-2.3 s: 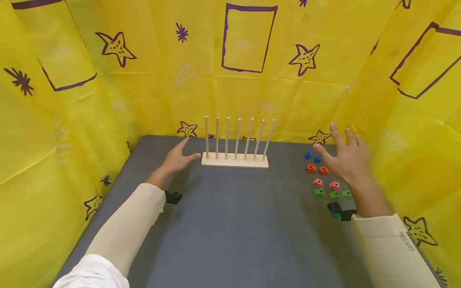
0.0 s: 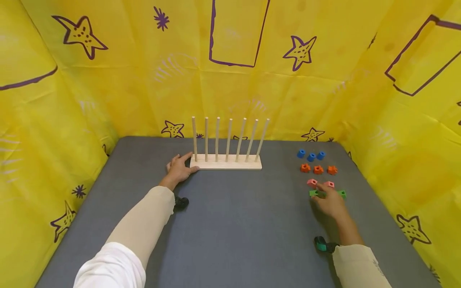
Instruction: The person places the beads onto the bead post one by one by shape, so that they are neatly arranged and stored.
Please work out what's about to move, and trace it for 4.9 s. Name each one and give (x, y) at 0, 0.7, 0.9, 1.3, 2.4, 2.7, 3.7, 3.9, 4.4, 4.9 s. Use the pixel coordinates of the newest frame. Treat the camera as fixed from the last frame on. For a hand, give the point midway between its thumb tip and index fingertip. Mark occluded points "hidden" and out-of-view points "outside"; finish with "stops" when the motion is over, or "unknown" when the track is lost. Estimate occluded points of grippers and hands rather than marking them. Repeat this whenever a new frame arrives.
green trapezoid bead: (313, 194) (309, 188) (302, 169) (273, 140) (198, 110) (194, 113) (192, 120) (192, 124) (193, 137) (193, 150)
right hand: (313, 192) (309, 189) (302, 170) (274, 141) (194, 109) (189, 111) (188, 117) (189, 119) (190, 129) (191, 143)

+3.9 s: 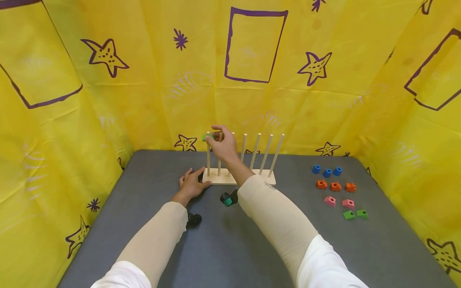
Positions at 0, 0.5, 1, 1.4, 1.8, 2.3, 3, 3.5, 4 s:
green trapezoid bead: (207, 138) (207, 150) (207, 162) (206, 171) (206, 175) stops
right hand: (204, 132) (205, 142) (205, 156) (205, 167) (207, 168) (215, 163) (229, 160) (261, 167) (291, 181)

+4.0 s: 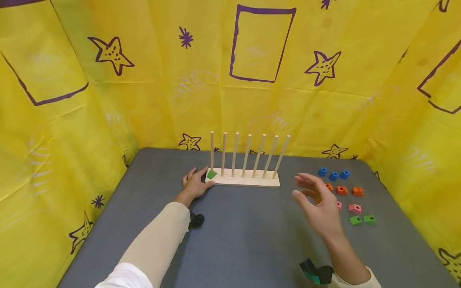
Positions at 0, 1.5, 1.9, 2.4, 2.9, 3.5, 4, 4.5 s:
green trapezoid bead: (355, 220) (355, 220) (355, 220) (355, 220) (352, 220) (351, 216) (350, 191) (324, 170)
right hand: (295, 184) (362, 201) (360, 208) (355, 213) (355, 219) (355, 218) (351, 193) (325, 170)

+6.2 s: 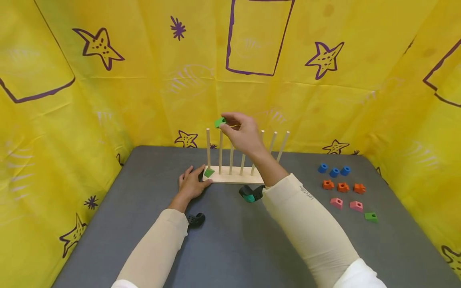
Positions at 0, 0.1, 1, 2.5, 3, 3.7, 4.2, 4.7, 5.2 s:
green trapezoid bead: (220, 122) (217, 122) (207, 128) (208, 151) (208, 163) (208, 170) stops
right hand: (217, 119) (214, 119) (202, 125) (205, 147) (205, 158) (208, 165) (215, 164) (228, 159) (267, 151)

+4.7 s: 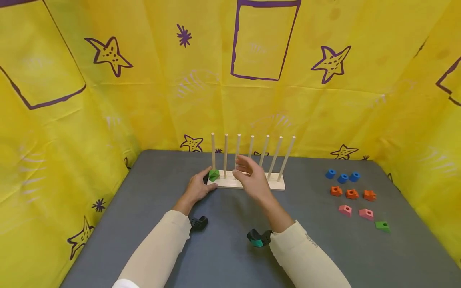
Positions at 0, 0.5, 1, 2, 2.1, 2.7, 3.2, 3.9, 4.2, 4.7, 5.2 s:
green trapezoid bead: (382, 226) (382, 226) (382, 226) (382, 226) (382, 226) (383, 223) (383, 221) (379, 221) (385, 204) (371, 175) (340, 156)
right hand: (232, 164) (271, 156) (336, 160) (392, 187) (390, 191) (379, 216) (382, 221) (385, 222) (386, 206) (374, 176) (343, 157)

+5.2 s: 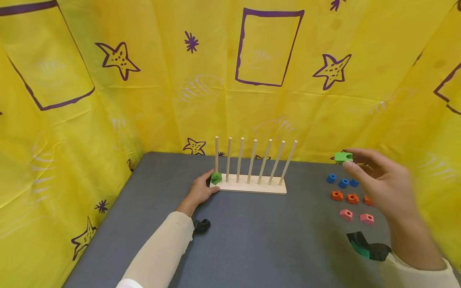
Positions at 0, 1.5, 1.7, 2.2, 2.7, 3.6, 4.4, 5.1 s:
green trapezoid bead: (343, 158) (231, 125) (223, 125) (216, 133) (216, 139) (216, 159) (215, 173) (216, 172)
right hand: (346, 160) (229, 123) (221, 124) (212, 130) (212, 135) (214, 151) (214, 166) (230, 166)

